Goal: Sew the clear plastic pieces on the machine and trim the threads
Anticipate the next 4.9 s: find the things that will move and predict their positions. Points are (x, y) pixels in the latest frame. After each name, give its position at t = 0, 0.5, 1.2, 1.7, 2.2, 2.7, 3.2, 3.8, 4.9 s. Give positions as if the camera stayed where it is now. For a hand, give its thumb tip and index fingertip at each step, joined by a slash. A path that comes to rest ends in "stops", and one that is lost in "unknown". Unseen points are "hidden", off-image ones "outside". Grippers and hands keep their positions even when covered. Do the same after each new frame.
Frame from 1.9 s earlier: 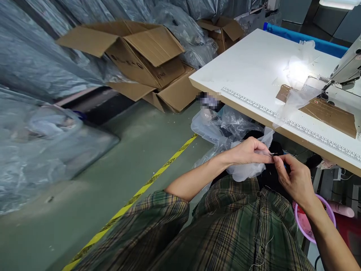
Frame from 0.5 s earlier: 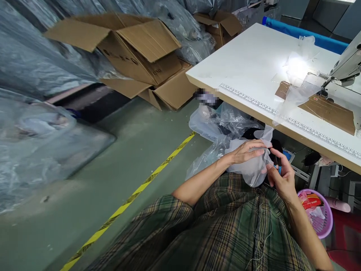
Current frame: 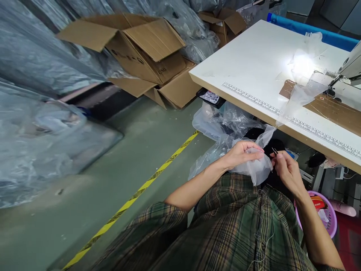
blue thread snips: (275, 153) (266, 152) (264, 152) (267, 161) (278, 149) (286, 175) (295, 169) (288, 166) (279, 160)
bunch of translucent white pieces: (253, 166) (250, 162) (249, 163) (247, 161) (247, 162) (254, 164) (258, 170) (253, 168) (254, 168)
sewn chain of translucent white pieces: (296, 98) (295, 98) (295, 98) (295, 98) (294, 99) (300, 102) (296, 110) (293, 110) (292, 109)
left hand: (267, 157)/(263, 154) (263, 155)/(263, 156) (263, 155)/(262, 158) (254, 153)/(254, 145) (261, 139)/(257, 136) (262, 163)/(277, 153) (277, 160)/(276, 165) (273, 160)/(270, 163) (274, 160)/(271, 163)
right hand: (275, 154)/(269, 161) (267, 149)/(271, 165) (264, 150)/(267, 163) (258, 159)/(261, 166) (266, 145)/(268, 146) (271, 168)/(265, 165) (279, 165)/(274, 166) (280, 162)/(273, 168) (279, 161)/(275, 172)

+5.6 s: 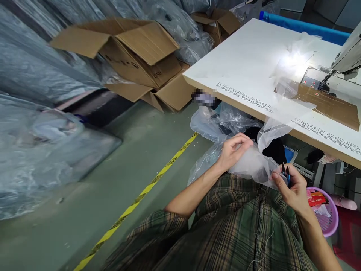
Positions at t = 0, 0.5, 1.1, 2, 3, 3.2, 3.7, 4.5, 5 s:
blue thread snips: (287, 175) (288, 181) (258, 159) (265, 168) (276, 144) (276, 146) (277, 170) (264, 152) (275, 156)
bunch of translucent white pieces: (253, 163) (253, 168) (247, 168) (245, 169) (245, 158) (246, 155) (247, 165) (247, 165) (250, 163)
sewn chain of translucent white pieces: (285, 104) (285, 104) (285, 104) (285, 104) (285, 104) (285, 104) (285, 96) (287, 80) (287, 80)
left hand: (254, 144)/(255, 151) (264, 165)/(259, 165) (256, 164)/(255, 164) (256, 162)/(256, 163) (250, 144)/(253, 145) (258, 164)/(259, 156) (266, 158)/(257, 158) (260, 153)/(259, 155) (262, 153)/(261, 156)
right hand: (272, 173)/(274, 177) (276, 177)/(275, 180) (258, 157)/(262, 170) (255, 165)/(257, 169) (269, 142)/(262, 148) (263, 142)/(262, 148) (264, 167)/(261, 171) (264, 149)/(264, 161) (273, 151)/(265, 160)

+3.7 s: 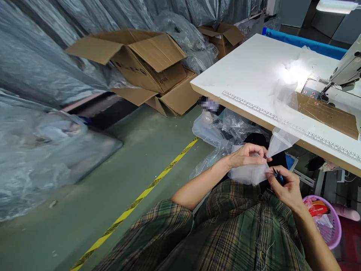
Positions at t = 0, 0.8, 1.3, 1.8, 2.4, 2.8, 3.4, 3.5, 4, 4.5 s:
blue thread snips: (279, 176) (266, 158) (277, 163) (288, 162) (284, 168) (285, 169) (283, 164) (283, 164) (283, 166) (274, 166)
bunch of translucent white pieces: (249, 171) (249, 170) (253, 169) (261, 173) (254, 170) (252, 172) stops
sewn chain of translucent white pieces: (287, 105) (289, 91) stops
left hand: (269, 164)/(260, 164) (262, 159)/(261, 161) (264, 159)/(264, 162) (265, 164)/(260, 161) (264, 162)/(264, 163) (272, 174)/(270, 167) (270, 166)/(270, 163) (271, 165)/(270, 163) (273, 164)/(271, 163) (269, 166)/(266, 169)
right hand: (266, 173)/(263, 177) (267, 155)/(266, 167) (275, 157)/(267, 166) (277, 159)/(271, 163) (273, 164)/(269, 164) (272, 165)/(272, 166) (272, 161)/(271, 164) (272, 160)/(271, 165) (273, 161)/(271, 167) (276, 164)/(269, 177)

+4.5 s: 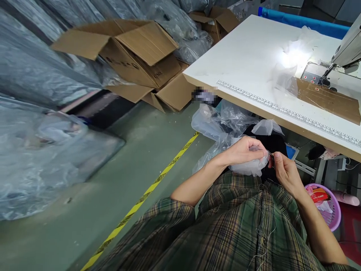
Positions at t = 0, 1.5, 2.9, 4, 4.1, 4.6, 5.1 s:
blue thread snips: (272, 155) (272, 159) (270, 144) (277, 154) (283, 151) (284, 155) (284, 155)
bunch of translucent white pieces: (250, 162) (245, 156) (247, 160) (252, 158) (253, 157) (249, 163) (248, 163)
sewn chain of translucent white pieces: (287, 75) (287, 75) (279, 89) (279, 92) stops
left hand: (267, 155)/(264, 159) (248, 149)/(243, 144) (265, 156)/(260, 156) (258, 146)/(258, 149) (256, 147)/(255, 151) (267, 158)/(268, 150) (268, 156)/(267, 152)
right hand: (274, 152)/(268, 167) (262, 159)/(265, 164) (273, 141)/(265, 151) (267, 154)/(266, 155) (270, 151)/(269, 152) (269, 153)/(267, 154) (271, 153)/(269, 158)

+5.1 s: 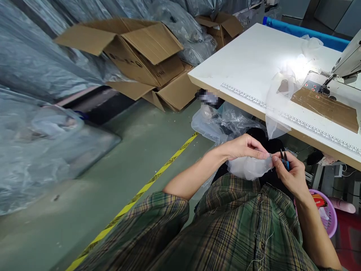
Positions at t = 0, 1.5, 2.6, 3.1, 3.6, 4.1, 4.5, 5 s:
blue thread snips: (285, 160) (276, 159) (277, 172) (273, 165) (283, 146) (282, 141) (286, 136) (273, 176)
bunch of translucent white pieces: (250, 166) (250, 165) (247, 158) (247, 158) (246, 161) stops
sewn chain of translucent white pieces: (281, 98) (281, 98) (281, 98) (281, 98) (283, 97) (282, 94) (272, 107) (282, 102)
left hand: (269, 160)/(267, 156) (270, 166)/(267, 166) (265, 186)/(269, 159) (246, 153)/(248, 139) (278, 117)/(276, 109) (268, 115)/(263, 108) (252, 128)/(245, 118) (262, 163)/(265, 161)
right hand: (272, 157)/(269, 162) (282, 156)/(271, 166) (264, 170)/(268, 179) (265, 161)/(266, 166) (282, 133)/(273, 142) (278, 132)/(273, 136) (275, 127)/(273, 131) (261, 170)/(256, 170)

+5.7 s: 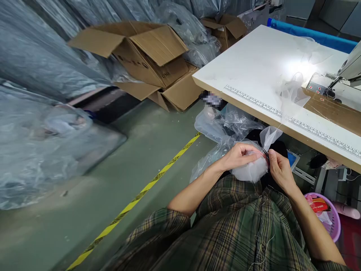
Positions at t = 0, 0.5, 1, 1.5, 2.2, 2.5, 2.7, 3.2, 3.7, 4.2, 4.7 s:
blue thread snips: (267, 155) (264, 156) (271, 168) (288, 158) (280, 170) (280, 160) (272, 151) (273, 154) (273, 152) (304, 160) (271, 167)
left hand: (263, 157)/(263, 157) (263, 155)/(262, 158) (261, 160)/(262, 159) (271, 142)/(269, 143) (270, 160)/(270, 157) (271, 156)/(267, 152) (269, 154)/(268, 152) (272, 154)/(270, 154) (272, 155)/(271, 155) (275, 154)/(280, 140) (243, 151)/(243, 141)
right hand: (268, 150)/(267, 165) (264, 153)/(265, 167) (261, 167)/(264, 172) (278, 151)/(278, 157) (267, 166)/(264, 169) (272, 157)/(267, 162) (276, 148)/(269, 161) (276, 153)/(269, 161) (273, 153)/(271, 161) (289, 152)/(289, 156) (262, 162)/(263, 168)

